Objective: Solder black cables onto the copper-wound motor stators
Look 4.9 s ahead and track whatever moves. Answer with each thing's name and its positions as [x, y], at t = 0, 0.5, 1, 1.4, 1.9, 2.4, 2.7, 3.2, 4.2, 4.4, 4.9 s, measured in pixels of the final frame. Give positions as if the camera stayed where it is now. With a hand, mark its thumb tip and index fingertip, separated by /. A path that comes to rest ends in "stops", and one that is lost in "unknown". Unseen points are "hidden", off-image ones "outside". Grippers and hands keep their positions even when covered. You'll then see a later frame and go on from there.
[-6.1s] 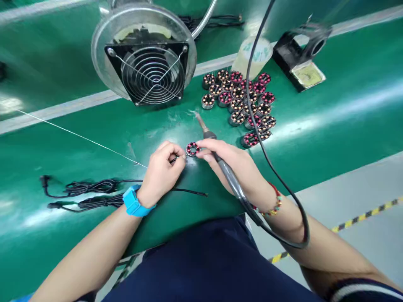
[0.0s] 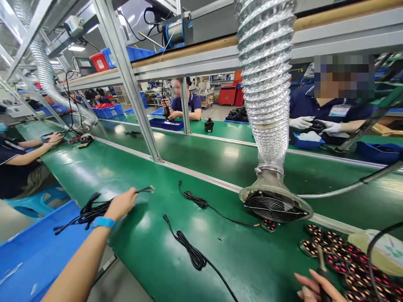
soldering iron: hidden hidden [322, 289] outside outside outside [281, 301] outside outside outside outside
copper-wound motor stator: hidden hidden hidden hidden outside [270, 282] [268, 280] [271, 287] [280, 288] [280, 288] [283, 285]
bunch of black cables: [101, 210] [155, 198] stops
thin silver solder wire: hidden [157, 169] [167, 177] [178, 186] [210, 203] [205, 179] [215, 185] [208, 180] [224, 187] [226, 183] [216, 185]
left hand: [135, 193]/[134, 196] [138, 175]/[136, 174] [146, 182]/[144, 183] [188, 215]/[184, 215] outside [265, 265]/[253, 267] [268, 281]/[254, 275] [264, 257]/[253, 258] [266, 279]/[263, 285] [262, 263]/[262, 270] [262, 271]/[255, 276]

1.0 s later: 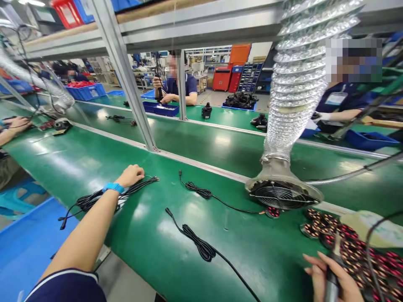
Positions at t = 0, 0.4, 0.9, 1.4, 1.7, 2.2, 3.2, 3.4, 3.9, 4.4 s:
soldering iron: [334, 273] outside outside [298, 295] [294, 287] [300, 294] [321, 299] [320, 299] [308, 293] [337, 301]
copper-wound motor stator: hidden hidden [370, 285] [283, 270] [280, 267] [285, 275] [295, 276] [297, 276] [295, 271] [302, 272]
thin silver solder wire: [166, 168] [182, 177] [221, 196] [216, 170] [227, 177] [219, 172] [237, 178] [239, 174] [228, 177] [230, 181]
left hand: [143, 174]/[141, 175] [196, 209]/[190, 209] [262, 295]/[257, 298] [276, 254]/[264, 256] [280, 268]/[266, 264] [277, 247]/[264, 247] [280, 268]/[276, 272] [276, 253]/[275, 259] [275, 260]/[268, 265] [279, 280]/[274, 281]
right hand: [305, 263]/[310, 252] [353, 276]/[344, 257] outside/[362, 283] [300, 288]/[280, 263] [281, 281]/[281, 255] [280, 281]/[281, 262] [288, 280]/[301, 265] [288, 280]/[301, 265] [290, 277]/[289, 258] [315, 286]/[317, 264]

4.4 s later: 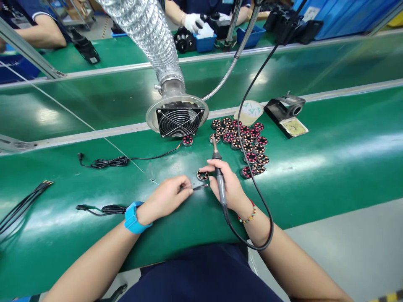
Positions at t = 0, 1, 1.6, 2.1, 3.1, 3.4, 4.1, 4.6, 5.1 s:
soldering iron: [220, 178] [222, 180] [221, 181] [215, 181] [246, 183] [247, 184] [221, 183] [211, 178] [243, 196]
black coiled power cable: [115, 210] [118, 209] [118, 209] [117, 209] [121, 206] stops
thin silver solder wire: [101, 137] [101, 137] [101, 136] [98, 147] [116, 164] [116, 164] [115, 162] [115, 162] [119, 156]
left hand: [191, 191]/[190, 193] [194, 178]/[190, 190] [197, 182]/[192, 193] [195, 184]/[193, 186] [192, 173]/[192, 178] stops
right hand: [211, 177]/[206, 163] [202, 181]/[207, 163] [201, 183]/[208, 165] [200, 180]/[203, 166] [217, 174]/[214, 175] [217, 174]/[214, 175] [205, 172]/[201, 160] [201, 170]/[194, 158] [219, 183]/[220, 176]

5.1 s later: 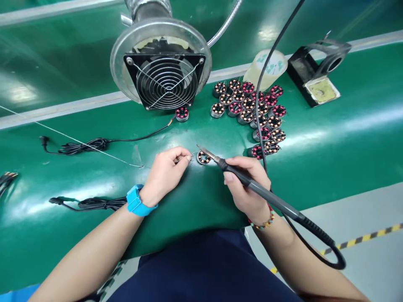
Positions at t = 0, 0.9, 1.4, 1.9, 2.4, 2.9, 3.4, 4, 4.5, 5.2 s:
soldering iron: [258, 189] [250, 185] [215, 163] [213, 165] [213, 164] [213, 162] [210, 162] [255, 206] [257, 206] [235, 190]
black coiled power cable: [101, 203] [104, 201] [100, 205] [98, 208] [97, 209] [96, 210] [97, 210] [101, 208] stops
thin silver solder wire: [76, 140] [92, 146] [73, 141] [59, 142] [74, 138] [75, 127] [85, 139] [92, 141] stops
right hand: [224, 170]/[225, 162] [218, 170]/[218, 160] [202, 156]/[195, 138] [201, 158]/[195, 140] [197, 159]/[196, 139] [198, 160]/[195, 141] [198, 158]/[192, 140] [221, 185]/[220, 181] [220, 182]/[218, 180] [208, 172]/[204, 154]

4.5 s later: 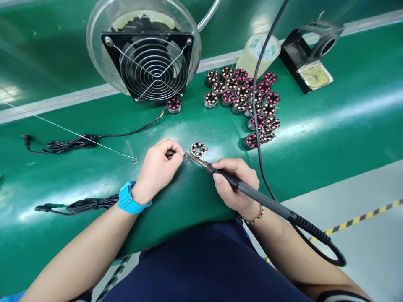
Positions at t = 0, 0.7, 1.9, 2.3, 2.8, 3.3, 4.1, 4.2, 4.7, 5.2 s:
soldering iron: [252, 193] [229, 178] [205, 158] [209, 159] [201, 160] [206, 154] [257, 189] [256, 190] [254, 190] [235, 176]
black coiled power cable: [92, 204] [90, 206] [85, 208] [85, 209] [87, 211] [87, 210] [97, 202] [98, 201] [97, 203] [93, 204]
thin silver solder wire: [76, 133] [74, 135] [68, 137] [66, 114] [70, 126] [76, 135] [84, 133] [89, 136] [90, 137] [82, 133]
right hand: [214, 172]/[212, 169] [202, 163]/[196, 143] [192, 153]/[183, 138] [192, 152]/[187, 135] [193, 155]/[180, 142] [193, 149]/[185, 130] [219, 170]/[219, 166] [218, 171]/[218, 167] [216, 171]/[217, 166] [207, 157]/[199, 142]

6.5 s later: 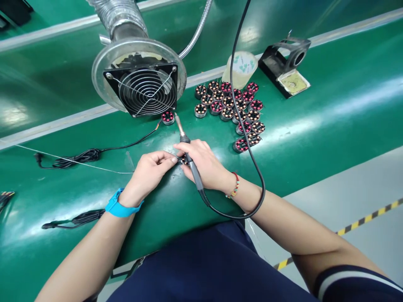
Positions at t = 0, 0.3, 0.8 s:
soldering iron: [191, 161] [191, 161] [216, 151]
copper-wound motor stator: [184, 159] [185, 161] [178, 139]
black coiled power cable: [88, 217] [85, 219] [53, 244]
thin silver solder wire: [72, 161] [62, 153] outside
left hand: [177, 158]/[177, 162] [178, 163]/[179, 169] [167, 131]/[171, 134]
right hand: [185, 164]/[172, 148] [185, 160]/[172, 149] [202, 144]/[200, 124]

